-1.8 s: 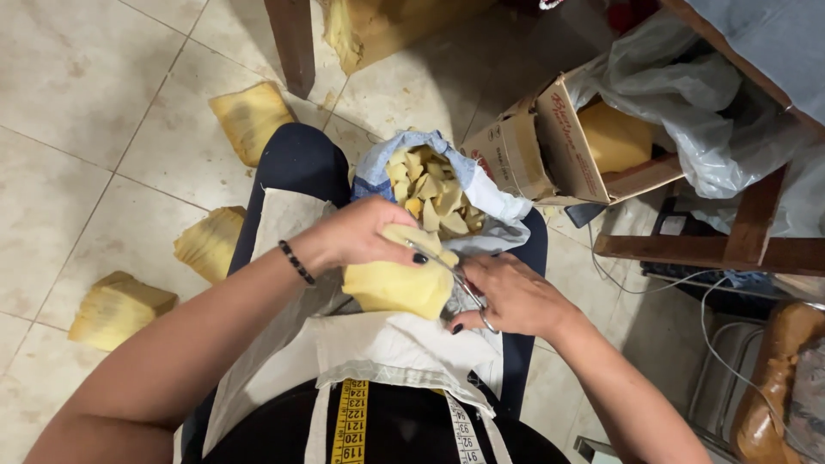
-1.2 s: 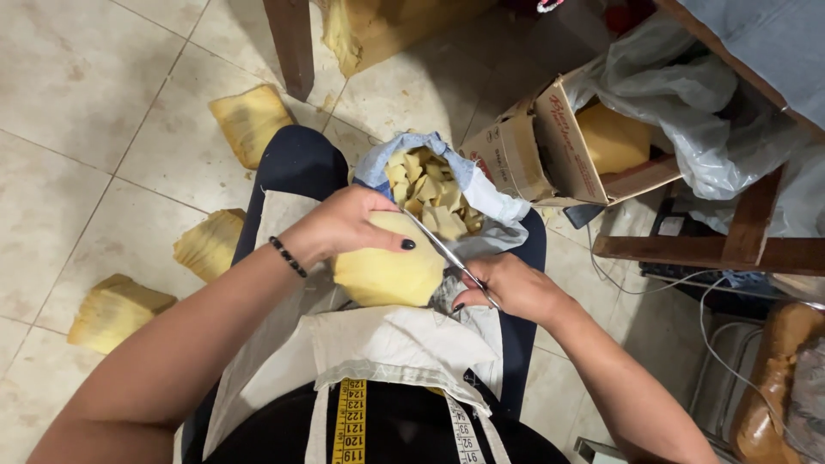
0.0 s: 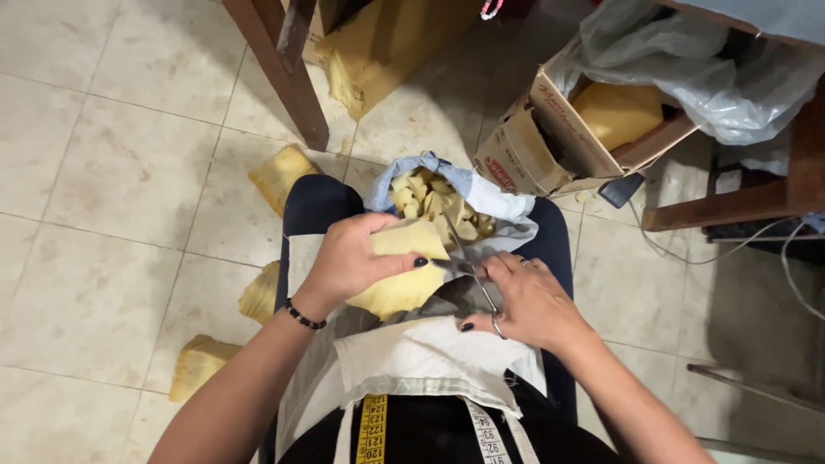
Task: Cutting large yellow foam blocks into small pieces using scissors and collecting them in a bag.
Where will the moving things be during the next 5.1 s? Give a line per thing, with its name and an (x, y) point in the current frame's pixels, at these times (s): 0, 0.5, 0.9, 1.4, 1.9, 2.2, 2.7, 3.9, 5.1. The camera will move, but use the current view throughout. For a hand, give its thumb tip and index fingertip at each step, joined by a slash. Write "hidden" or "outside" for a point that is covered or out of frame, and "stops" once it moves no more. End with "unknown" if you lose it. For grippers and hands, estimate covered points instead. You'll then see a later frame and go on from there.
pale yellow foam block: (400, 268) (401, 277) (397, 280) (403, 279) (388, 275) (395, 278) (401, 273) (381, 271) (537, 192)
metal scissors: (473, 272) (450, 274) (457, 277) (453, 267) (470, 267) (462, 280) (458, 272) (473, 267) (592, 201)
left hand: (421, 263)/(404, 223) (435, 253)/(417, 232) (421, 255)/(406, 235) (439, 264)/(421, 242) (407, 258)/(396, 234) (415, 267)/(408, 238) (429, 252)/(423, 235) (407, 255)/(396, 225) (422, 229)/(456, 197)
right hand: (459, 321)/(481, 278) (447, 311)/(471, 299) (460, 317)/(481, 302) (454, 308)/(478, 288) (471, 308)/(491, 292) (462, 328)/(464, 280) (458, 312)/(486, 296) (474, 305)/(497, 293) (555, 209)/(535, 192)

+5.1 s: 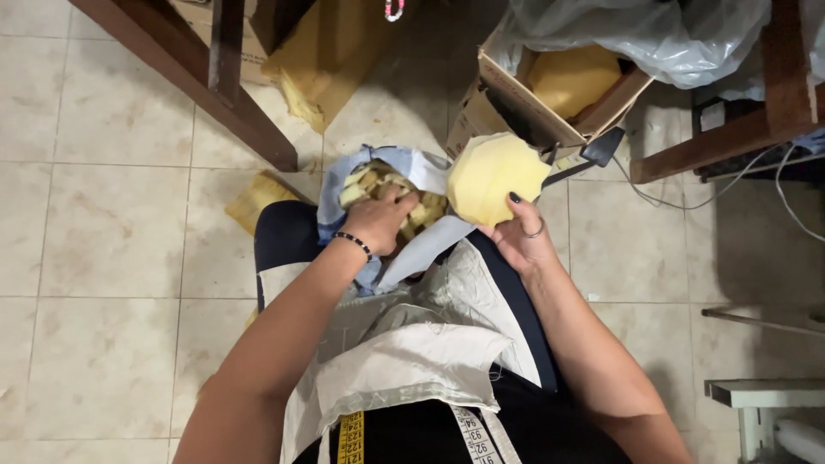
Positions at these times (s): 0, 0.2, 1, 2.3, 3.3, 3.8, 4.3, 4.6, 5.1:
pale yellow foam block: (495, 178) (497, 189) (521, 217) (528, 213) (528, 214) (512, 219) (370, 260) (327, 349) (335, 364)
metal scissors: (552, 178) (554, 171) (549, 160) (546, 154) (574, 186) (594, 210) (487, 202) (495, 254) (452, 323)
blue and white bag of foam pieces: (392, 214) (399, 232) (403, 240) (411, 239) (410, 238) (382, 229) stops
left hand: (387, 237)/(417, 198) (389, 258)/(409, 228) (392, 268)/(400, 237) (419, 267)/(428, 267) (402, 218)/(424, 186) (386, 247)/(392, 208) (371, 278)/(349, 213) (335, 341)/(347, 303) (340, 340)/(333, 331)
right hand: (515, 193)/(494, 178) (510, 208)/(489, 195) (539, 237)/(507, 216) (544, 235)/(516, 213) (541, 238)/(513, 210) (520, 248)/(532, 205) (443, 281)/(447, 229) (468, 289)/(468, 262) (460, 333)/(461, 325)

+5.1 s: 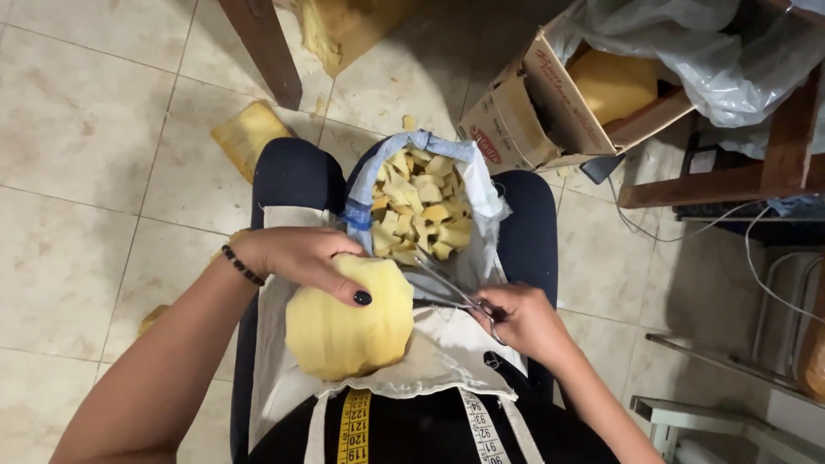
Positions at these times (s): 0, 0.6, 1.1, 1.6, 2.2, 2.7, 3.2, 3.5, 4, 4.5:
pale yellow foam block: (349, 318) (376, 248) (390, 271) (378, 283) (391, 300) (384, 293) (393, 301) (393, 301) (398, 298) (374, 302)
metal scissors: (464, 300) (484, 278) (461, 277) (477, 279) (455, 277) (480, 273) (460, 280) (463, 286) (457, 273) (468, 290)
left hand: (362, 294)/(348, 284) (381, 259)/(399, 199) (410, 248)/(419, 217) (395, 272)/(403, 218) (404, 271)/(407, 248) (393, 269)/(387, 248) (404, 284)/(404, 266) (408, 279)/(407, 261) (415, 280)/(410, 257) (385, 299)/(397, 254)
right hand: (470, 312)/(473, 304) (473, 338)/(489, 281) (451, 330)/(483, 300) (475, 331)/(498, 307) (459, 328)/(482, 290) (480, 328)/(494, 293) (467, 338)/(484, 296) (468, 339)/(488, 310) (467, 324)/(489, 297) (482, 353)/(490, 295)

